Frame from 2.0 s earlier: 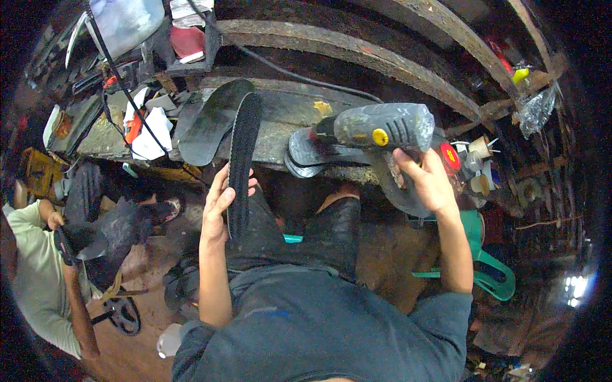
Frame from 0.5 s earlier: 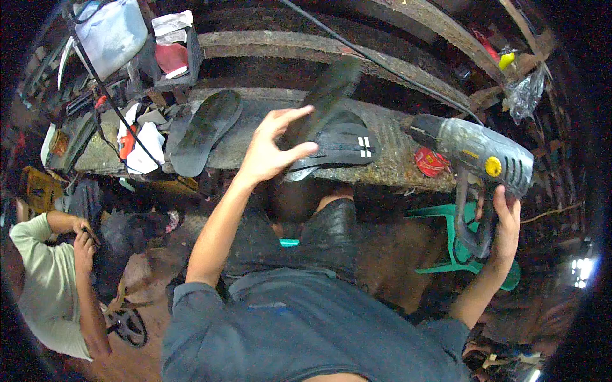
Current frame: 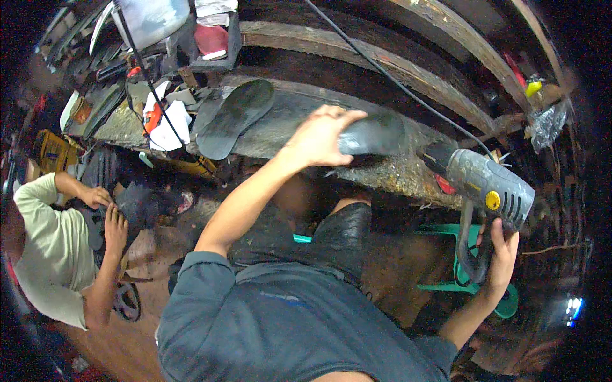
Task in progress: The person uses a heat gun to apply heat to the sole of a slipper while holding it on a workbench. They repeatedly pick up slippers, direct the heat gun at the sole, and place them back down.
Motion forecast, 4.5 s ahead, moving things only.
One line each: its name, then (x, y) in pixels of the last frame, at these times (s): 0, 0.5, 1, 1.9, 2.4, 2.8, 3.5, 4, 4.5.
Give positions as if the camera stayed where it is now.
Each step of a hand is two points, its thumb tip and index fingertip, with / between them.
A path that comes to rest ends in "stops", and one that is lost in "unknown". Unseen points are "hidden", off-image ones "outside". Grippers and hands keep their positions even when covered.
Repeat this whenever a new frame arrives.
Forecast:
gray heat gun: (483, 183) (433, 160) (433, 134) (365, 145) (427, 143) (429, 134) (427, 126) (407, 114) (364, 137)
black rubber sole: (363, 136) (271, 113) (249, 122) stops
black rubber sole: (321, 171) (321, 171) (321, 171) (321, 171) (321, 171) (358, 138) (258, 150) (257, 165) (250, 166)
left hand: (345, 156)/(361, 113) (263, 146)/(247, 104) (322, 185)/(305, 136) (314, 186)/(290, 142) (342, 170)/(329, 126) (350, 161)/(338, 117) (235, 168)/(254, 153) (238, 187)/(256, 169) (235, 188)/(247, 168)
right hand: (498, 218)/(494, 218) (436, 182)/(437, 183) (440, 146)/(439, 162) (381, 173)/(385, 163) (433, 161)/(434, 162) (438, 155)/(440, 163) (434, 143)/(436, 153) (416, 131)/(419, 138) (379, 163)/(381, 156)

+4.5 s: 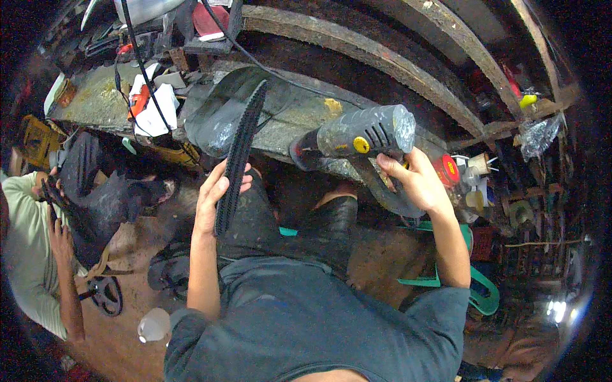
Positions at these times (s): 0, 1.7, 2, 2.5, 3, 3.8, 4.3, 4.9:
gray heat gun: (361, 133) (456, 167) (448, 187) (432, 176) (406, 174) (402, 184) (402, 177) (411, 185)
black rubber sole: (241, 156) (345, 131) (341, 129) (245, 91) (235, 92) stops
left hand: (225, 178)/(236, 157) (335, 162)/(348, 123) (330, 154)/(337, 103) (251, 108)/(231, 66) unknown
right hand: (376, 160)/(376, 153) (464, 200)/(459, 200) (456, 218)/(447, 219) (433, 206)/(431, 205) (406, 202)/(407, 202) (398, 211)/(399, 210) (399, 205)/(397, 203) (403, 209)/(406, 209)

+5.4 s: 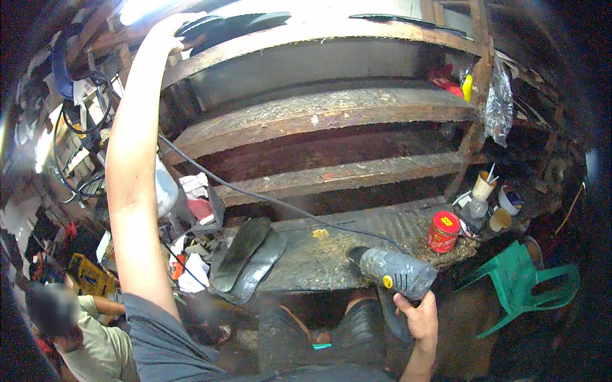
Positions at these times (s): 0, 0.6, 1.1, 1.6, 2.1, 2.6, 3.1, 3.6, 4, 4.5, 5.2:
gray heat gun: (392, 270) (405, 265) (394, 268) (393, 268) (387, 265) (380, 261) (381, 258) (387, 239) (425, 216) (392, 249) (393, 246)
black rubber sole: hidden hidden hidden hidden hidden hidden (197, 38) (180, 224) (259, 278) (325, 265) (318, 274)
black slipper with white marks: hidden hidden hidden hidden hidden hidden hidden (273, 155) (309, 268) (352, 235) (354, 237)
left hand: (196, 12)/(206, 12) (197, 33)/(199, 32) (240, 32)/(234, 23) (199, 38)/(190, 26) (194, 55)/(186, 51) (183, 44)/(167, 32) (183, 43)/(167, 33) (181, 281)/(136, 240) (244, 325)/(223, 295) (320, 287)/(306, 251) (299, 295)/(276, 275)
right hand: (394, 296)/(400, 292) (405, 290)/(417, 285) (395, 293)/(401, 289) (396, 291)/(404, 286) (389, 289)/(398, 287) (383, 285)/(390, 285) (383, 281)/(390, 278) (396, 256)/(400, 261) (439, 238)/(440, 241) (404, 269)/(412, 265) (400, 263)/(412, 265)

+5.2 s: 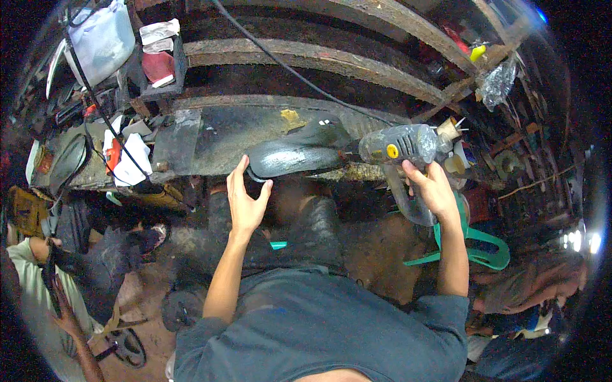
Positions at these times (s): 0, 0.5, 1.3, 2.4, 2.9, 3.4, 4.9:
gray heat gun: (394, 145) (390, 130) (362, 131) (390, 151) (405, 163) (404, 147) (341, 156)
black rubber sole: (295, 159) (302, 159) (302, 159) (302, 159) (318, 148) (212, 145) (215, 191)
left hand: (269, 183)/(243, 157) (261, 180)/(241, 160) (256, 179)/(261, 167) (272, 187)/(239, 154) (306, 170)/(304, 117) (207, 164)/(196, 142) (219, 213)/(205, 186)
right hand: (402, 164)/(406, 169) (400, 143)/(400, 157) (385, 151)/(379, 146) (401, 174)/(400, 170) (417, 185)/(416, 186) (412, 166)/(412, 168) (365, 180)/(364, 172)

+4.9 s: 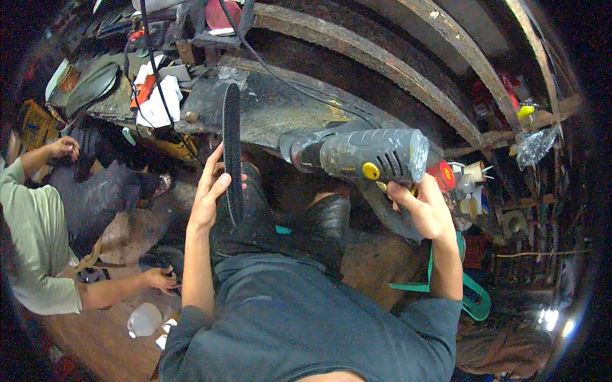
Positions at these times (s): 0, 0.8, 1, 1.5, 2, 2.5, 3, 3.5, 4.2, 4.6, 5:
gray heat gun: (368, 156) (431, 150) (417, 144) (475, 168) (434, 178) (420, 174) (426, 170) (419, 146) (369, 131) (376, 157) (420, 171)
black rubber sole: (232, 153) (254, 139) (276, 132) (361, 131) (310, 101) (247, 95) (229, 106) stops
black slipper with white marks: (304, 153) (304, 153) (304, 153) (304, 153) (337, 111) (273, 92) stops
left hand: (229, 174)/(224, 145) (252, 172)/(247, 135) (270, 171)/(264, 127) (337, 169)/(351, 121) (291, 127)/(287, 78) (256, 123)/(239, 85) (281, 166)/(286, 120) (290, 165)/(284, 120) (266, 154)/(268, 134) (255, 144)/(267, 132) (279, 145)/(275, 127)
right hand: (385, 186)/(386, 180) (440, 168)/(436, 180) (428, 161)/(424, 164) (486, 193)/(477, 199) (441, 206)/(439, 199) (425, 195)/(426, 194) (429, 189)/(430, 193) (427, 163)/(423, 176) (384, 156)/(381, 152) (389, 183)/(389, 179) (424, 193)/(425, 194)

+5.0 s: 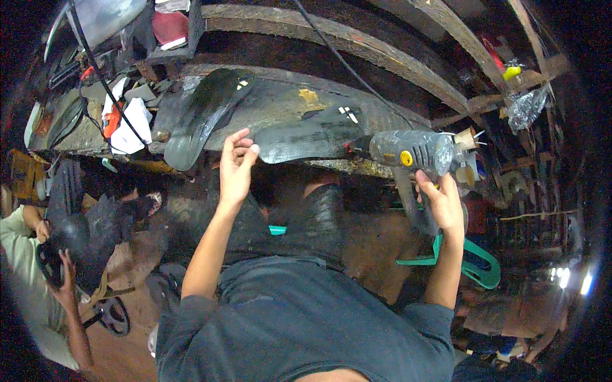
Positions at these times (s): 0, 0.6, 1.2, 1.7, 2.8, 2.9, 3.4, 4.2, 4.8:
gray heat gun: (407, 151) (410, 139) (407, 134) (408, 108) (359, 131) (372, 130) (390, 126) (416, 135) (432, 173)
black rubber sole: (304, 141) (322, 133) (228, 112) (229, 144) (223, 153) (228, 151) (249, 146) (276, 117) (324, 127)
left hand: (256, 147)/(248, 129) (309, 155)/(305, 101) (221, 126)/(224, 111) (218, 172)/(225, 151) (220, 179)/(221, 156) (225, 179)/(226, 156) (246, 172)/(244, 149) (274, 150)/(267, 121) (308, 152)/(315, 102)
right hand: (414, 174)/(416, 174) (420, 162)/(420, 162) (415, 154)/(416, 158) (418, 124)/(419, 134) (377, 156)/(378, 156) (390, 155)/(390, 154) (403, 149)/(402, 150) (424, 161)/(424, 155) (436, 205)/(435, 200)

